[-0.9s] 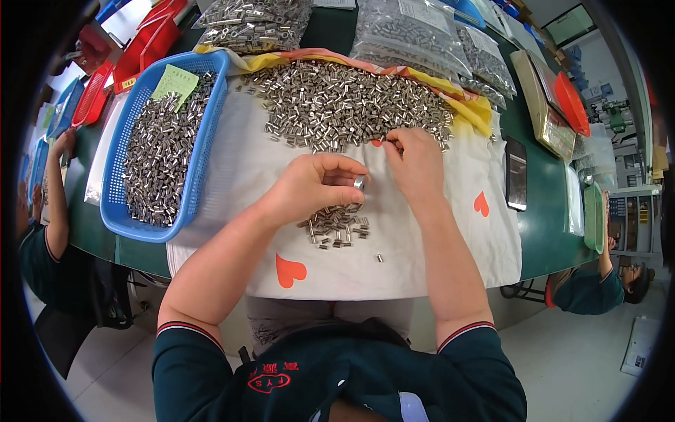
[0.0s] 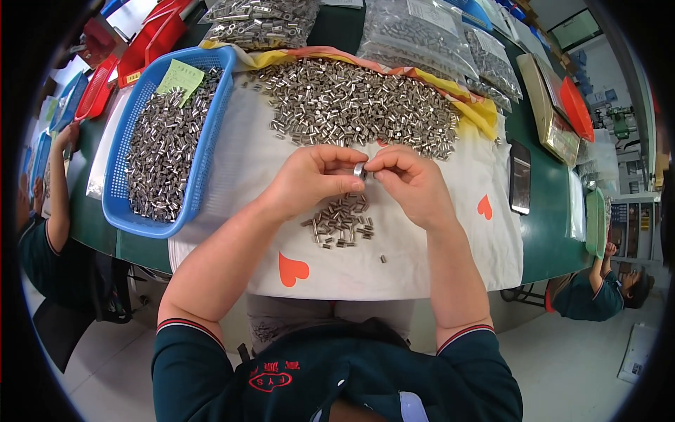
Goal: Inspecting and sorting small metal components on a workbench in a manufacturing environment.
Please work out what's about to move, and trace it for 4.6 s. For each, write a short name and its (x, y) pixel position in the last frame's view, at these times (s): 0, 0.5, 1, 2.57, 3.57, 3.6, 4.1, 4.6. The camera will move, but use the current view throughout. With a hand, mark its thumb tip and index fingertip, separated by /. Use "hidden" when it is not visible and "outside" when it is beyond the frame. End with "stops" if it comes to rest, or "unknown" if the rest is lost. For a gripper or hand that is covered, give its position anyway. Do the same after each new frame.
silver ring gauge: (359, 171) (359, 174) (361, 182) (361, 173) (367, 187) (365, 184) (360, 169) (365, 179)
left hand: (359, 182)/(364, 160) (360, 186)/(362, 165) (362, 194)/(369, 172) (361, 186)/(364, 164) (365, 201)/(373, 180) (365, 199)/(373, 178) (359, 180)/(363, 159) (362, 190)/(370, 169)
right hand: (379, 173)/(375, 165) (374, 181)/(375, 170) (373, 184)/(383, 168) (376, 184)/(378, 179) (393, 156)/(392, 154) (394, 155)/(393, 153) (379, 177)/(375, 170) (375, 184)/(380, 177)

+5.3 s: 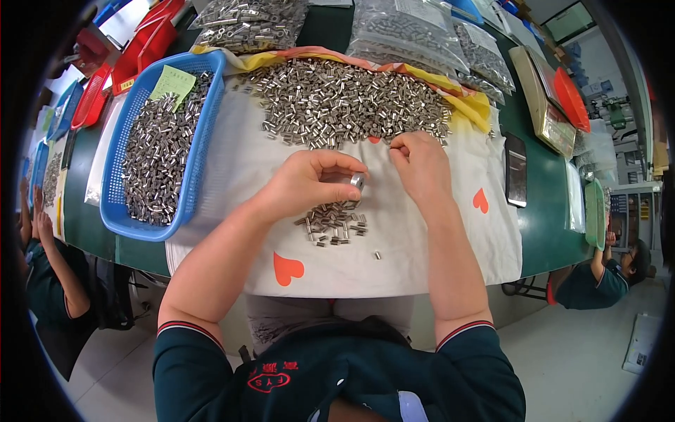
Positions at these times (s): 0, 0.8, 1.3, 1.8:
silver ring gauge: (356, 181) (352, 174) (354, 177) (374, 232)
left hand: (355, 198)/(362, 177) (351, 186)/(359, 164) (353, 188)/(360, 169) (366, 244)/(376, 220)
right hand: (396, 151)/(398, 149) (367, 182)/(367, 175) (367, 184)/(370, 174) (350, 135)/(351, 113)

